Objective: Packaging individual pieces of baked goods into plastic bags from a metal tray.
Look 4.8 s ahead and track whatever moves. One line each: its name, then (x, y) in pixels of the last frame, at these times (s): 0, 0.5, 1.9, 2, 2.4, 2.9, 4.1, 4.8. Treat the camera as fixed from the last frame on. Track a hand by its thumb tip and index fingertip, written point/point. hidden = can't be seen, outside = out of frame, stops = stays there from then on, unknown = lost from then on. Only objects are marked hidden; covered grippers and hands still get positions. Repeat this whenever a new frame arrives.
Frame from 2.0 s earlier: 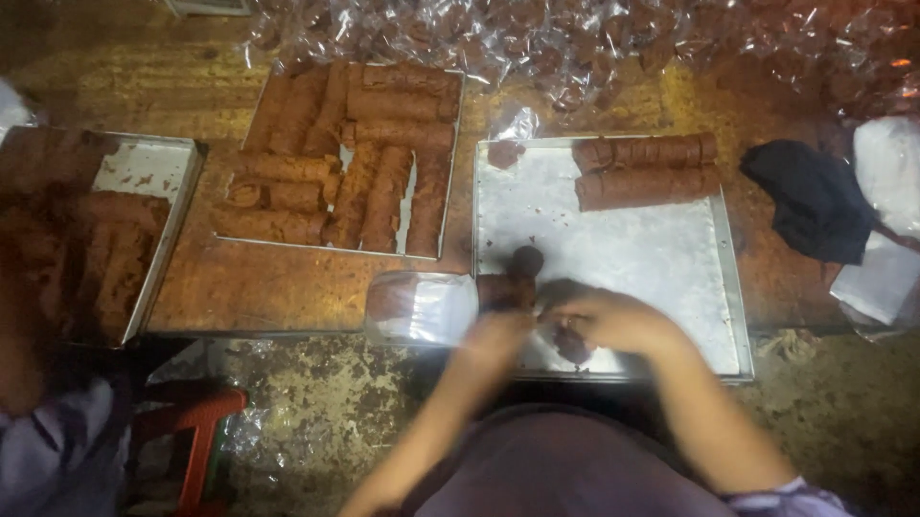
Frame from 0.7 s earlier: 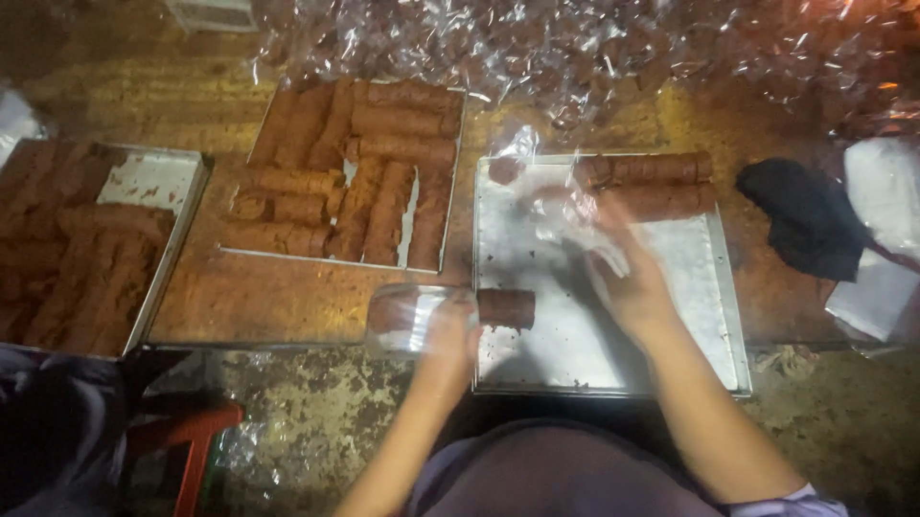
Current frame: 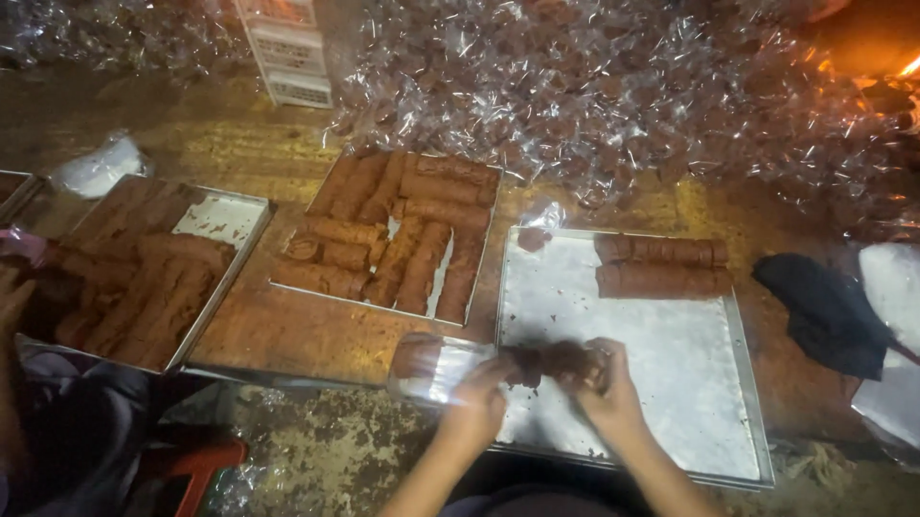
chocolate cake slice: (568, 360) (573, 401) hidden hidden hidden hidden hidden hidden
chocolate cake slice: hidden hidden (512, 359) (512, 359) (514, 362) (542, 362) hidden hidden
clear plastic bag: (474, 373) (566, 399) hidden hidden hidden hidden hidden hidden
clear plastic bag: hidden hidden hidden hidden hidden hidden (464, 368) (528, 366)
left hand: (492, 395)/(513, 364) (529, 428)/(561, 401) (542, 427)/(565, 403) (524, 419)/(533, 391) (483, 390)/(488, 383) (483, 383)/(503, 356) (461, 390)/(472, 384) (526, 384)/(533, 361)
right hand: (560, 382)/(577, 354) (588, 393)/(564, 362) (552, 384)/(542, 352) (560, 371)/(552, 344) (512, 383)/(525, 337) (534, 381)/(533, 352) (528, 380)/(524, 374) (530, 397)/(527, 382)

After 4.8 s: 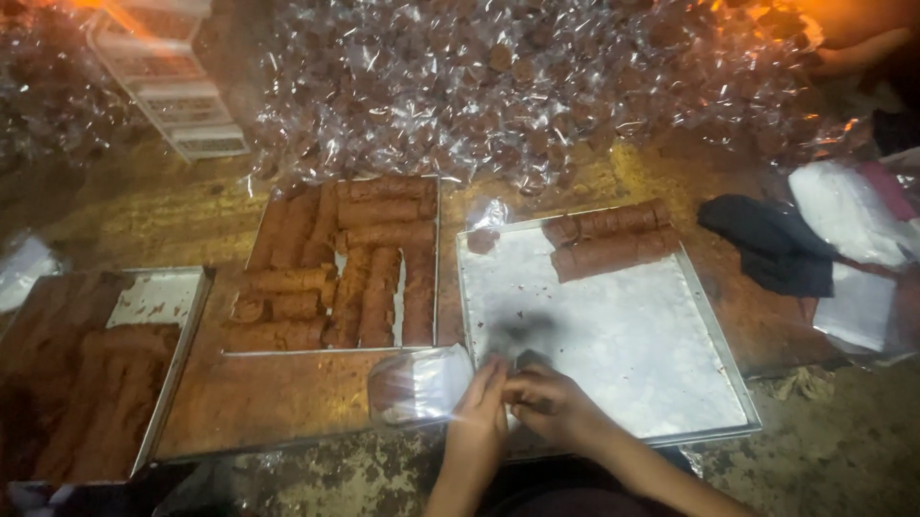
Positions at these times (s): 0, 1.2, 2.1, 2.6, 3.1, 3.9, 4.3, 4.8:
sliced chocolate cake roll: (615, 253) (589, 273) (519, 340) stops
chocolate cake slice: hidden hidden (613, 338) (540, 386) hidden hidden hidden hidden
chocolate cake slice: hidden hidden hidden hidden hidden (522, 372) (547, 370) (583, 381)
clear plastic bag: hidden hidden (442, 371) (523, 362) hidden hidden hidden hidden
clear plastic bag: hidden hidden hidden hidden (445, 375) (506, 358) (535, 373) (545, 398)
left hand: (505, 395)/(508, 369) (547, 439)/(543, 407) (458, 390)/(467, 372) (517, 392)/(526, 358) (467, 389)/(465, 376) (510, 391)/(514, 351) (518, 392)/(536, 378) (549, 421)/(559, 410)
right hand: (513, 407)/(506, 392) (576, 274)/(601, 253) (617, 338)/(620, 323) (531, 400)/(518, 372) (604, 327)/(595, 295) (542, 396)/(516, 380) (574, 345)/(560, 330) (567, 402)/(567, 368)

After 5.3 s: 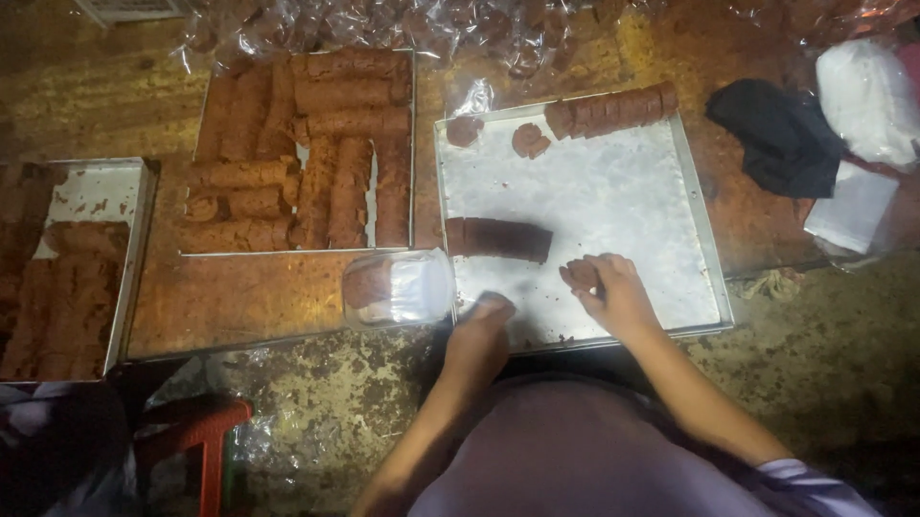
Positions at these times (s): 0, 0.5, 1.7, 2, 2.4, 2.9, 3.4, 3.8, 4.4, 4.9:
sliced chocolate cake roll: (497, 238) (497, 238) (497, 238) (497, 238) (497, 238) (495, 262) hidden hidden hidden hidden
chocolate cake slice: (581, 274) (536, 307) hidden hidden hidden hidden hidden hidden hidden hidden
chocolate cake slice: hidden hidden (558, 245) (540, 282) (475, 73) hidden hidden hidden hidden hidden
chocolate cake slice: hidden hidden hidden hidden hidden hidden hidden (496, 250) (468, 282) (478, 51)
clear plastic bag: (489, 306) (515, 286) hidden hidden hidden hidden hidden hidden hidden hidden
clear plastic bag: hidden hidden (469, 284) (522, 255) (474, 63) hidden hidden hidden hidden hidden
clear plastic bag: hidden hidden hidden hidden (422, 283) (440, 279) (508, 268) hidden hidden hidden
clear plastic bag: hidden hidden hidden hidden hidden hidden hidden (420, 282) (451, 259) (477, 46)
left hand: (502, 317)/(515, 310) (527, 305)/(532, 276) (484, 297)/(496, 271) (515, 291)/(526, 268) (449, 299)/(448, 283) (453, 301)/(467, 273) (519, 326)/(530, 307) (453, 303)/(450, 294) (462, 290)/(462, 248) (445, 286)/(442, 277)
right hand: (576, 296)/(585, 260) (541, 325)/(528, 290) (559, 266)/(576, 230) (529, 305)/(525, 262) (566, 208)/(562, 168) (520, 291)/(519, 258) (520, 285)/(517, 256) (514, 242)/(493, 230) (469, 300)/(464, 276) (556, 187)/(566, 144)

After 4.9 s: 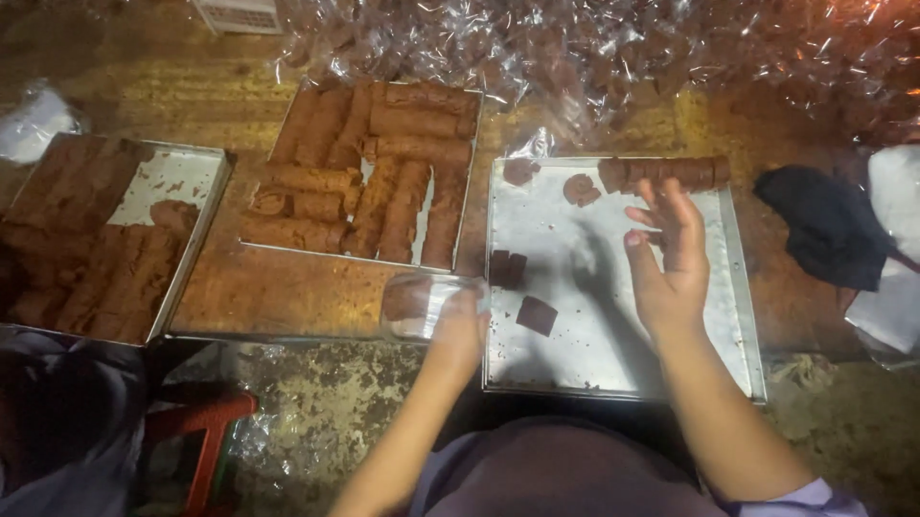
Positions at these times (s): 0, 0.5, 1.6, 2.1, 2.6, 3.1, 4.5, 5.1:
chocolate cake slice: (536, 314) (568, 309) (557, 297) (574, 314) (612, 300) hidden hidden hidden
chocolate cake slice: hidden hidden hidden hidden (509, 361) (510, 355) (540, 316) hidden
chocolate cake slice: (513, 270) (513, 270) (513, 270) (513, 270) (513, 270) (513, 270) (513, 270) (530, 283)
clear plastic bag: (457, 300) (457, 300) (543, 295) (522, 268) (609, 304) hidden hidden hidden
left hand: (485, 314)/(482, 306) (482, 322)/(489, 313) (559, 338)/(580, 301) (562, 339)/(577, 315) (589, 396)/(607, 363) (511, 334)/(510, 335) (537, 351)/(554, 335) (473, 313)/(482, 307)
right hand: (616, 238)/(633, 201) (562, 314)/(561, 296) (548, 320)/(565, 304) (566, 310)/(567, 301) (601, 317)/(613, 298) (599, 333)/(593, 316) (543, 326)/(541, 284) (512, 290)/(515, 272)

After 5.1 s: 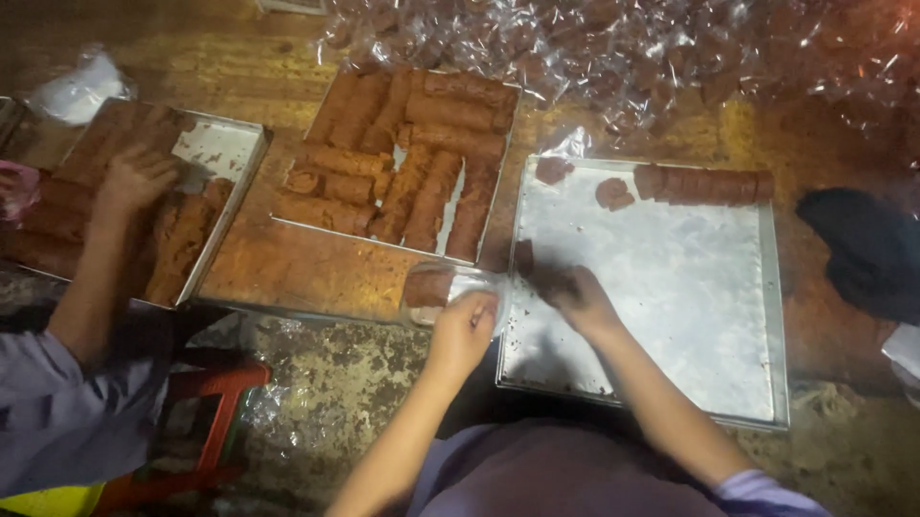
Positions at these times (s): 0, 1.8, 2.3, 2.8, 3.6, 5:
sliced chocolate cake roll: (703, 185) (703, 185) (703, 185) (703, 185) (604, 268) (592, 303)
chocolate cake slice: (523, 257) (546, 269) hidden hidden hidden hidden
left hand: (494, 307)/(503, 302) (546, 323)/(570, 287) unknown
right hand: (534, 288)/(538, 270) (544, 289)/(551, 251) (581, 131)/(591, 121) (647, 50)/(639, 45) (587, 245)/(579, 245) (766, 279)/(771, 261)

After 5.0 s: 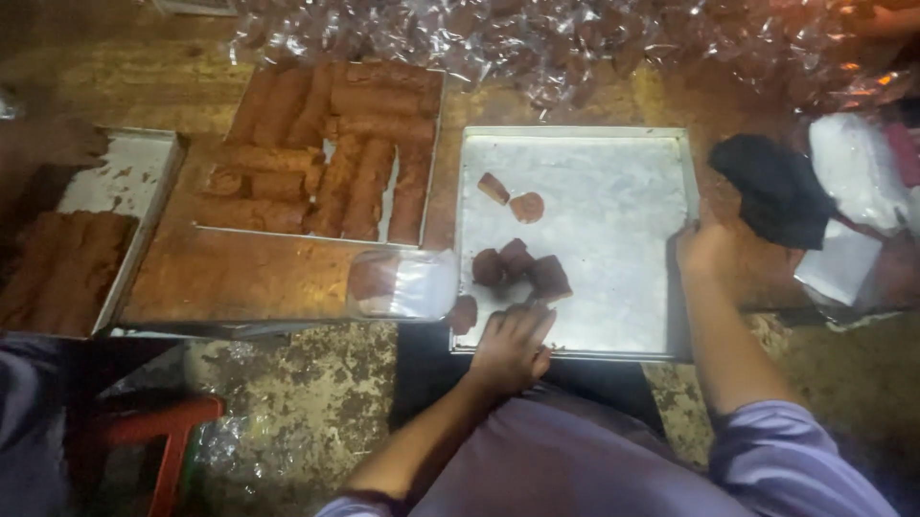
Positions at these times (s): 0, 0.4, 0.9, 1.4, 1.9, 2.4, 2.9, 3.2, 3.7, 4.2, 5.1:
shallow metal tray: (575, 240) (584, 229) stops
round chocolate cake slice: (528, 207) (528, 207) (521, 207) (464, 259) hidden hidden hidden hidden hidden hidden hidden
thin chocolate cake slice: (493, 188) (493, 188) (493, 188) (493, 188) (479, 183) (463, 232) (505, 228) (502, 73) hidden hidden hidden
chocolate cake slice: (515, 258) (515, 258) (515, 258) (515, 258) (515, 258) (515, 258) (515, 258) (515, 258) (515, 201) (494, 238) hidden
chocolate cake slice: (489, 267) (489, 267) (489, 267) (489, 267) (489, 267) (489, 267) (489, 267) (489, 267) (489, 267) (481, 265) (465, 262)
clear plastic bag: hidden hidden (427, 274) (441, 226) hidden hidden hidden hidden hidden hidden hidden
clear plastic bag: hidden hidden hidden hidden (425, 275) (440, 225) (471, 221) (504, 75) hidden hidden hidden
clear plastic bag: hidden hidden hidden hidden hidden hidden hidden (422, 271) (427, 270) (478, 236) hidden
left hand: (548, 347)/(556, 313) (545, 328)/(553, 296) (447, 289)/(443, 292) (451, 262)/(459, 233) (448, 304)/(445, 299) (454, 255)/(463, 217) (487, 286)/(503, 256) (458, 290)/(453, 278) (445, 281)/(451, 266) (491, 269)/(502, 252) (447, 282)/(461, 252)
right hand: (694, 223)/(696, 206) (683, 218)/(684, 203) (516, 210)/(531, 196) (460, 274)/(462, 259) (488, 184)/(479, 173) (477, 260)/(472, 254) (475, 248)/(483, 216) (531, 204)/(544, 152) (510, 204)/(520, 182) (497, 228)/(490, 204) (468, 280)/(472, 266)

